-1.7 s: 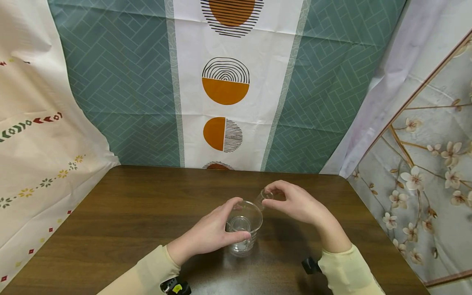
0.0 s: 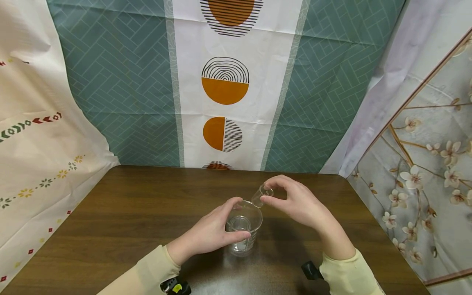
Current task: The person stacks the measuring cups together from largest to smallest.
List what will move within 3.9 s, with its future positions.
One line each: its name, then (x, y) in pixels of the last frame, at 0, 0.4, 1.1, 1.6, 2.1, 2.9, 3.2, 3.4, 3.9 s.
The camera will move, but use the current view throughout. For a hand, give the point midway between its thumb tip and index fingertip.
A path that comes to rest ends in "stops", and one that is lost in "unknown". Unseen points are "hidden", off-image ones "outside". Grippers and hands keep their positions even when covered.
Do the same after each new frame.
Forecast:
small clear measuring cup: (262, 196) (261, 197) (258, 199) (253, 203) (247, 211) (243, 217) (243, 219) stops
right hand: (260, 194) (259, 195) (255, 199) (251, 203) (245, 210) (241, 218) (240, 220) stops

